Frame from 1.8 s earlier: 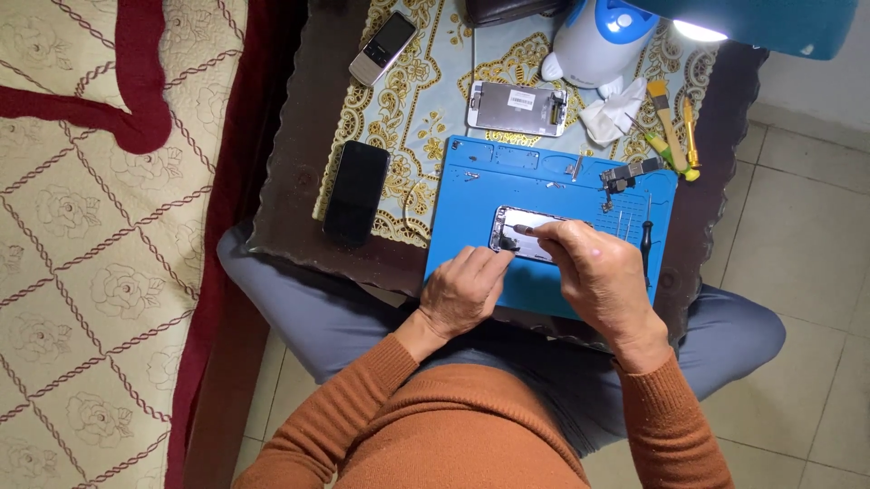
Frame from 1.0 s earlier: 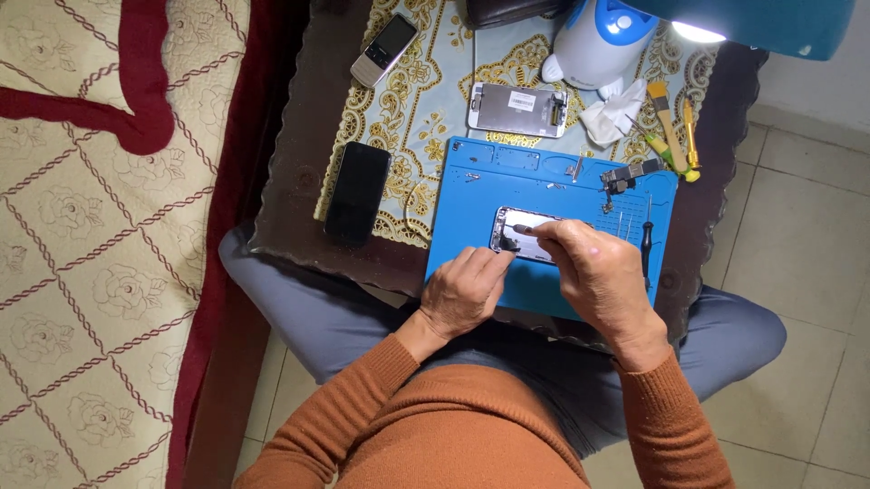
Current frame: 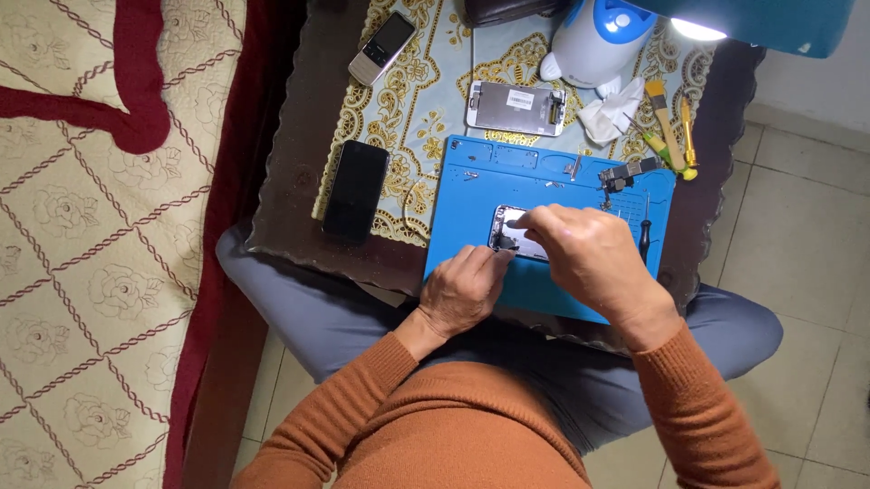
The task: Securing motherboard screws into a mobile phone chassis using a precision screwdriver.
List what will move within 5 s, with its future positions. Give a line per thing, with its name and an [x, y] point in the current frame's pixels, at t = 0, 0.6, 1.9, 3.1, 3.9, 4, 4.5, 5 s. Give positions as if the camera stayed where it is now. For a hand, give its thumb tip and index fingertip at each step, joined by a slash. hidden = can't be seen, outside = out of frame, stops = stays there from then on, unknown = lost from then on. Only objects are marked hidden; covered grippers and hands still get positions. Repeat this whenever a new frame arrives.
silver precision screwdriver: [521, 225] [516, 222] [514, 220] [518, 219] [517, 217] [517, 218] [584, 243] [584, 253]
right hand: [530, 224]/[528, 231] [523, 220]/[529, 225] [516, 213]/[537, 220] [525, 212]/[545, 220] [526, 212]/[537, 219] [527, 212]/[537, 220] [584, 252]/[581, 239] [584, 276]/[575, 261]

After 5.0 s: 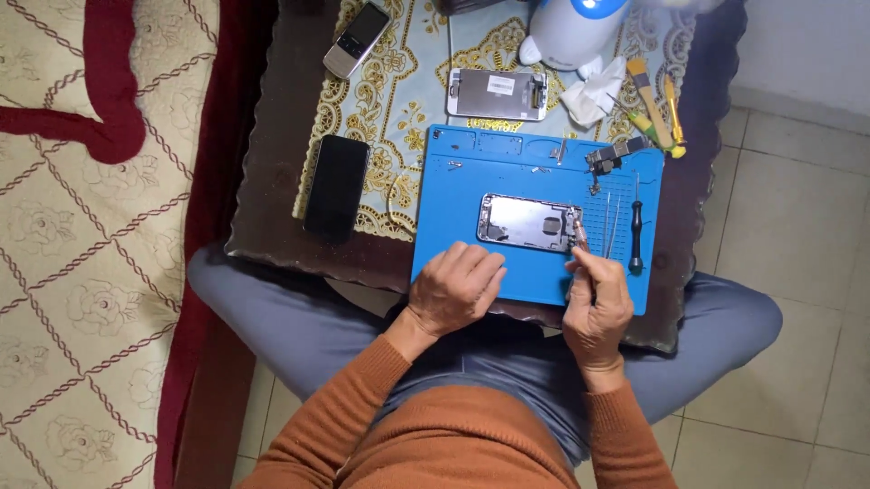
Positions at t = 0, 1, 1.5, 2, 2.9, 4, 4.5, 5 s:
silver precision screwdriver: [580, 240] [576, 237] [578, 237] [577, 238] [543, 212] [542, 198] [557, 175] [558, 176]
left hand: [501, 265]/[499, 258] [464, 214]/[483, 203] [506, 175]/[497, 170] [509, 167]/[498, 173] [492, 190]/[494, 178] [489, 188]/[495, 173] [499, 155]/[519, 146] [514, 154]/[532, 151]
right hand: [582, 265]/[572, 249] [579, 262]/[570, 249] [580, 262]/[571, 250] [580, 262]/[570, 251] [548, 230]/[544, 213] [551, 213]/[546, 194] [566, 193]/[560, 174] [565, 196]/[557, 177]

